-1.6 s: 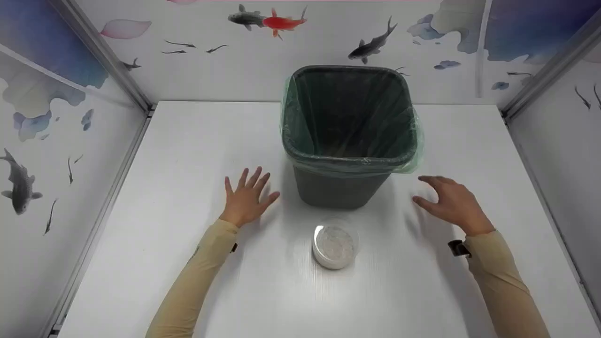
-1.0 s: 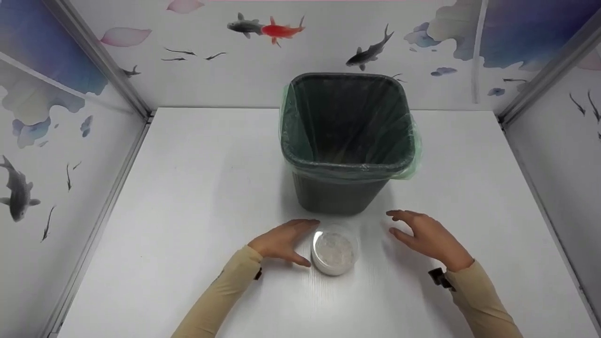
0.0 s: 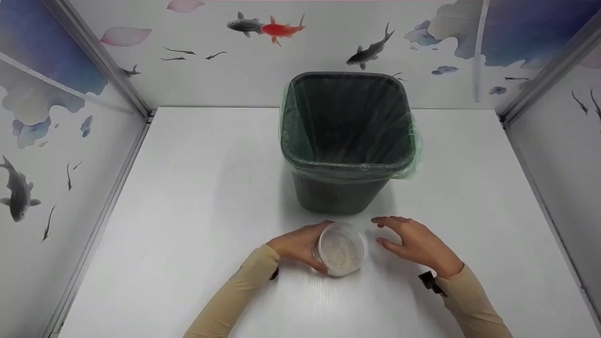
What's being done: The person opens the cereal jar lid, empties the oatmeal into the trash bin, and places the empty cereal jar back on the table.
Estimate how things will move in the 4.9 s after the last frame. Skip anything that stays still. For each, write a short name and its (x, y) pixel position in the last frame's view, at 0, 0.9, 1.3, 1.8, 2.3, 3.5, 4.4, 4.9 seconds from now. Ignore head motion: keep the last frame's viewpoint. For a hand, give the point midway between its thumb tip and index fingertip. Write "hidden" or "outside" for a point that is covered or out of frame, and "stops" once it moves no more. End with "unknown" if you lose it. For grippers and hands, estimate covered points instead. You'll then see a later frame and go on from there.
clear plastic cereal jar: (339, 250) (340, 249) (333, 246) (331, 242) (328, 247) (330, 234) (321, 249) (317, 247)
clear round jar lid: (343, 247) (354, 249) (353, 246) (350, 242) (343, 250) (345, 232) (338, 250) (348, 249)
left hand: (339, 251) (344, 249) (341, 245) (341, 242) (336, 248) (334, 236) (334, 246) (322, 247)
right hand: (379, 231) (359, 237) (349, 241) (346, 241) (339, 257) (342, 224) (339, 262) (352, 263)

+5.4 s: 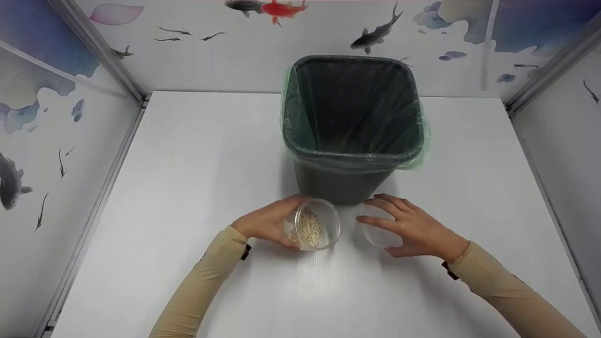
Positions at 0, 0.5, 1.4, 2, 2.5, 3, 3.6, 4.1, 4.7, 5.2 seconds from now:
clear plastic cereal jar: (312, 225) (294, 207) (277, 195) (277, 199) (278, 202) (273, 203) (272, 197) (256, 175) (242, 138) (245, 119)
clear round jar lid: (381, 226) (397, 215) (410, 205) stops
left hand: (311, 227) (294, 210) (277, 198) (278, 202) (276, 204) (274, 206) (272, 200) (257, 179) (241, 145) (243, 126)
right hand: (377, 235) (393, 220) (403, 209) (434, 158) (426, 114) (412, 105) (418, 111) (421, 115) stops

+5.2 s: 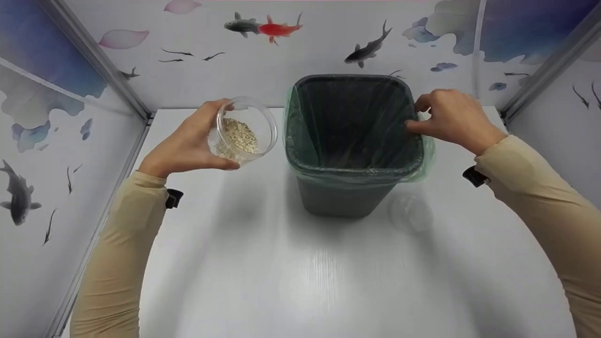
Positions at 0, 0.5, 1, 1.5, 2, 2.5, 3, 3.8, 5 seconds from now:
clear plastic cereal jar: (242, 132) (252, 116) (257, 115) (266, 102) (277, 100) (283, 97) (288, 96) (292, 84) (314, 85)
left hand: (241, 139) (251, 123) (256, 121) (265, 107) (275, 106) (283, 101) (287, 97) (292, 82) (315, 77)

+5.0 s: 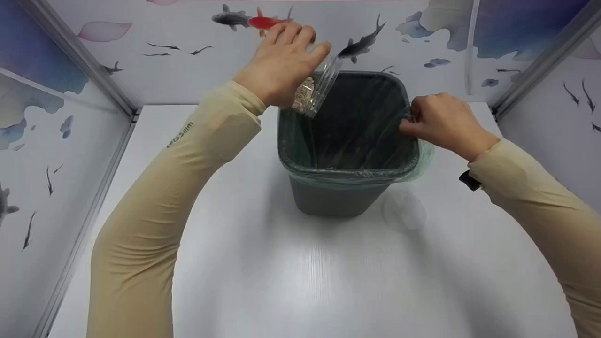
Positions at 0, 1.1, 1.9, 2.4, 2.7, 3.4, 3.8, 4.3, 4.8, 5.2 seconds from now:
clear plastic cereal jar: (306, 83) (310, 85) (313, 85) (314, 84) (315, 84) (316, 85) (317, 87) (319, 90) stops
left hand: (308, 74) (315, 75) (316, 77) (317, 74) (317, 77) (320, 79) (320, 81) (322, 80) (324, 83) (327, 85)

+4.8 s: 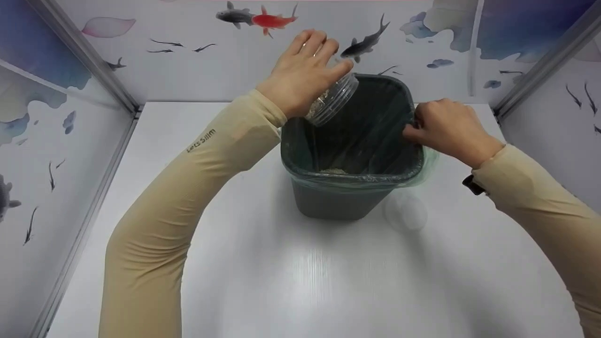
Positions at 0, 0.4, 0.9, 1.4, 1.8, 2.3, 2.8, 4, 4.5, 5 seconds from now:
clear plastic cereal jar: (324, 89) (326, 90) (329, 89) (330, 89) (334, 91) (334, 93) (333, 95) (334, 93) (335, 96) (333, 88)
left hand: (328, 82) (332, 84) (337, 82) (336, 85) (342, 87) (345, 87) (348, 91) (354, 91) (357, 93) (352, 87)

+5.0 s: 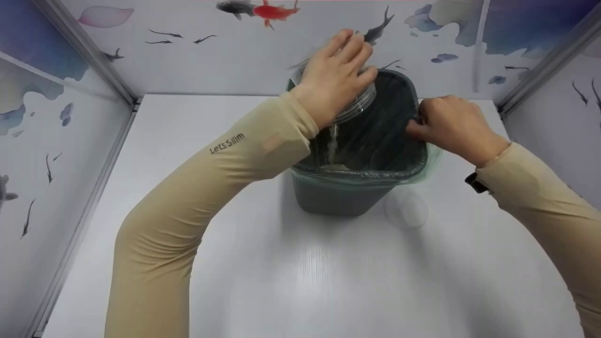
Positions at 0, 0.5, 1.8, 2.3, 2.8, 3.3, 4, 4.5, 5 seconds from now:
clear plastic cereal jar: (336, 83) (345, 80) (334, 62) (337, 73) (326, 83) (296, 60) (244, 100) (240, 144) (253, 183)
left hand: (355, 81) (368, 89) (347, 83) (356, 78) (333, 80) (293, 63) (240, 108) (238, 151) (253, 189)
right hand: (423, 126) (423, 127) (423, 128) (424, 128) (423, 126) (419, 125) (432, 127) (439, 143) (441, 163)

